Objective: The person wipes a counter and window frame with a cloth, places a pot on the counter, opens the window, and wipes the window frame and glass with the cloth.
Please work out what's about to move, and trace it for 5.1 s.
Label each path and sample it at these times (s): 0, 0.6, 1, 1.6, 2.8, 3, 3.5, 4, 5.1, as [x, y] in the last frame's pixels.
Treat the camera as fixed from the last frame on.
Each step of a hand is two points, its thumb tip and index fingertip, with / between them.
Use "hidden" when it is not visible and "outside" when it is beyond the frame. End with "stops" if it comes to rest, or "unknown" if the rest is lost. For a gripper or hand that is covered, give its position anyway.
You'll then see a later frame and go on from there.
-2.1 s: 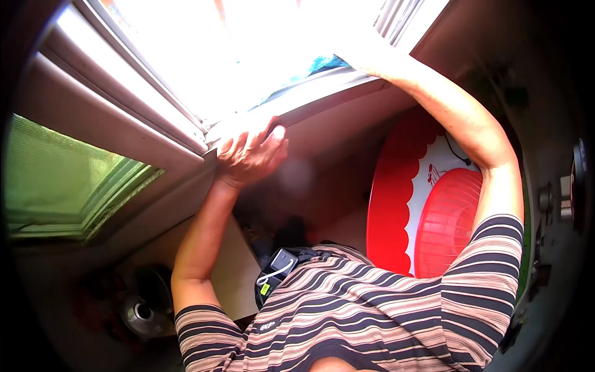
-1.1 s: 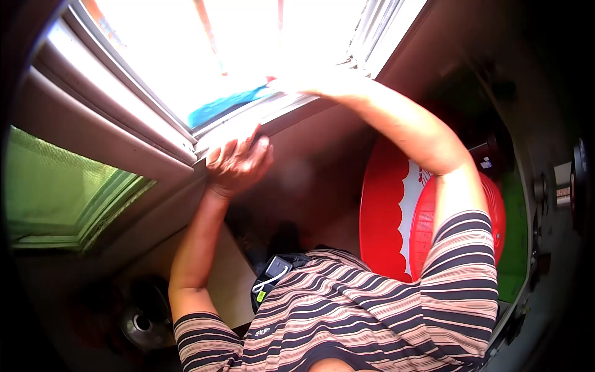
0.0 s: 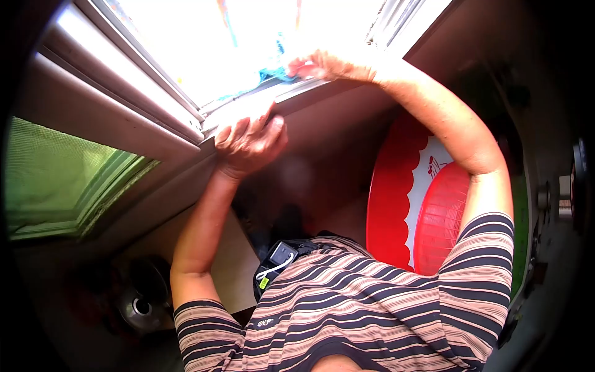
blue cloth: [271, 73] [268, 69] [329, 56] [355, 62] [217, 126] [227, 119] [207, 126] [200, 118] [199, 112]
left hand: [275, 124]/[275, 124] [279, 124]/[276, 123] [275, 123]/[275, 123] [277, 123]/[275, 123] [246, 186]/[253, 182] [151, 188]/[145, 178] unknown
right hand: [294, 74]/[290, 70] [293, 78]/[288, 73] [361, 53]/[361, 49] [381, 72]/[376, 64] [228, 135]/[213, 131] [248, 129]/[229, 127] [208, 130]/[206, 130] [189, 107]/[186, 108] [175, 92]/[168, 90]

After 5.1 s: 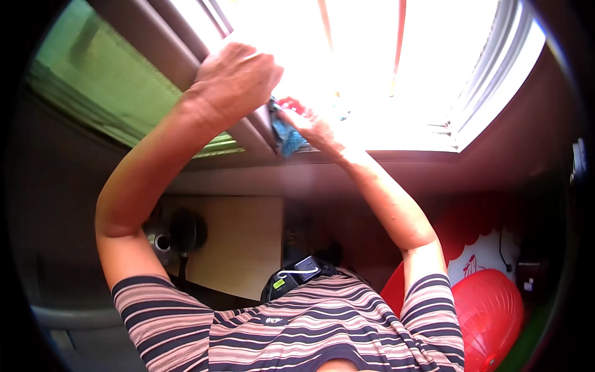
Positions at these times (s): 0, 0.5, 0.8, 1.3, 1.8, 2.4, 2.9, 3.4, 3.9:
blue cloth: [289, 132] [328, 94] [348, 101] [346, 122] [386, 122] [359, 131] [393, 120] [363, 125] [378, 115]
left hand: [260, 76]/[250, 83] [267, 67]/[261, 79] [275, 69]/[260, 75] [275, 68]/[259, 72] [262, 75]/[268, 80] [253, 77]/[251, 85] [276, 62]/[263, 70] [312, 80]/[307, 82] [334, 142]/[343, 128]
right hand: [278, 111]/[273, 105] [351, 80]/[344, 76] [342, 79]/[344, 65] [387, 112]/[386, 106] [354, 119]/[355, 111] [339, 107]/[337, 103] [403, 113]/[402, 102] [324, 118]/[319, 105] [396, 120]/[391, 106]

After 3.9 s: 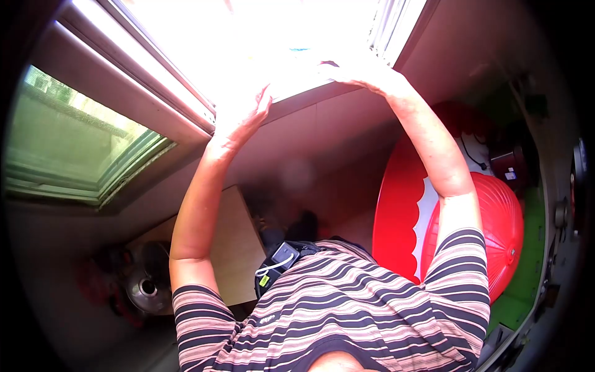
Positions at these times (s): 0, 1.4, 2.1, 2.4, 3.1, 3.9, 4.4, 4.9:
blue cloth: [297, 58] [315, 64] [312, 68] [287, 72] [311, 67] [207, 45] [215, 103] [133, 106]
left hand: [262, 102]/[266, 86] [281, 83]/[293, 70] [293, 77]/[289, 67] [258, 91]/[250, 83] [302, 94]/[288, 76] [264, 123]/[263, 117] [264, 124]/[262, 121] [260, 132]/[258, 124]
right hand: [317, 55]/[308, 45] [336, 69]/[343, 67] [356, 75]/[356, 70] [348, 74]/[350, 72] [344, 74]/[347, 72] [194, 43]/[202, 30] [231, 106]/[222, 99] [168, 112]/[141, 121]

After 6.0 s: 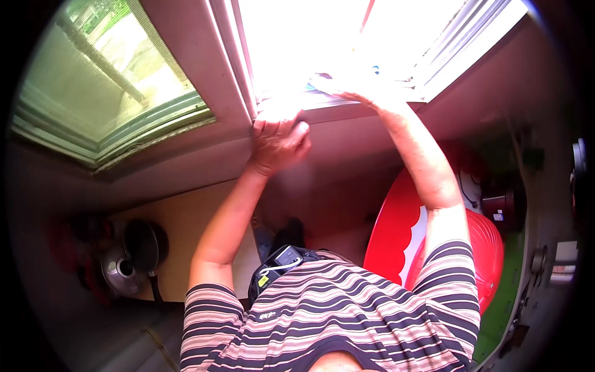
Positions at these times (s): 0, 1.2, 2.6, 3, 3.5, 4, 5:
blue cloth: [335, 78] [331, 91] [314, 99] [362, 81] [243, 188] [217, 202] [223, 204]
sliding glass window sash: [112, 79] [112, 79] [112, 79] [112, 79] [112, 79] [99, 73] [292, 40]
left hand: [304, 134]/[302, 130] [304, 134]/[302, 130] [309, 166]/[318, 158] [274, 171]/[274, 155] [260, 184]/[255, 169] [231, 196]/[230, 190] [234, 200]/[230, 190]
right hand: [324, 76]/[315, 60] [341, 81]/[333, 73] [317, 108]/[304, 103] [380, 107]/[371, 106] [250, 139]/[235, 119] [211, 110]/[199, 91] [431, 75]/[434, 70]

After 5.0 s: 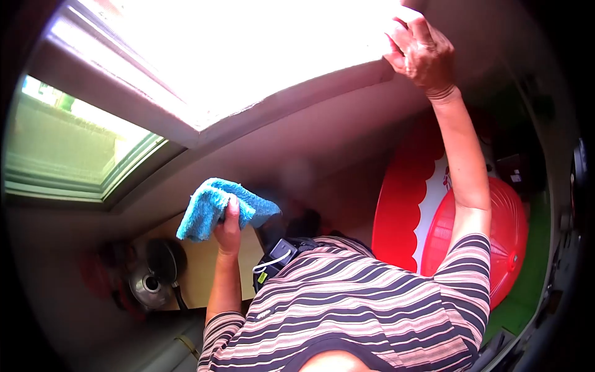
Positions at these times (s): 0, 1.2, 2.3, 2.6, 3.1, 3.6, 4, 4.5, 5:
blue cloth: [221, 205] [240, 132] [121, 179] [97, 187] [133, 164] [45, 159] [113, 135] [67, 194] [36, 89]
sliding glass window sash: [246, 42] outside stops
left hand: [230, 200]/[226, 191] [201, 148]/[181, 139] [125, 180]/[123, 184] [83, 182]/[80, 187] [139, 164]/[135, 165] [24, 153]/[19, 159] [119, 134]/[118, 133] [60, 190]/[55, 193] [42, 91]/[34, 93]
right hand: [394, 37]/[394, 31] [258, 137]/[261, 130] [283, 196]/[276, 182] [293, 197]/[286, 184] [294, 202]/[287, 192] [299, 206]/[293, 199] [293, 211]/[287, 206] [301, 215]/[294, 210] [293, 220]/[285, 216]

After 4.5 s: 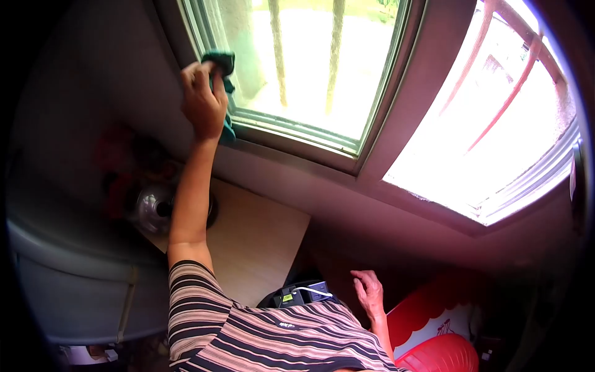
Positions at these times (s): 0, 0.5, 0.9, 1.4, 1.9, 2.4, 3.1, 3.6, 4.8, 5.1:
blue cloth: [222, 82] [374, 9] [248, 101] outside [260, 67] hidden [272, 124] [299, 107] [275, 131] [314, 144]
left hand: [218, 71]/[213, 65] [373, 18]/[370, 7] [251, 103]/[247, 98] unknown
right hand: [357, 280]/[355, 274] [350, 279]/[347, 273] [358, 285]/[356, 279] [350, 282]/[347, 275] [360, 288]/[358, 281] [359, 283]/[358, 276] [348, 286]/[345, 278] [337, 281]/[333, 274] [328, 280]/[324, 274] [326, 285]/[323, 279]

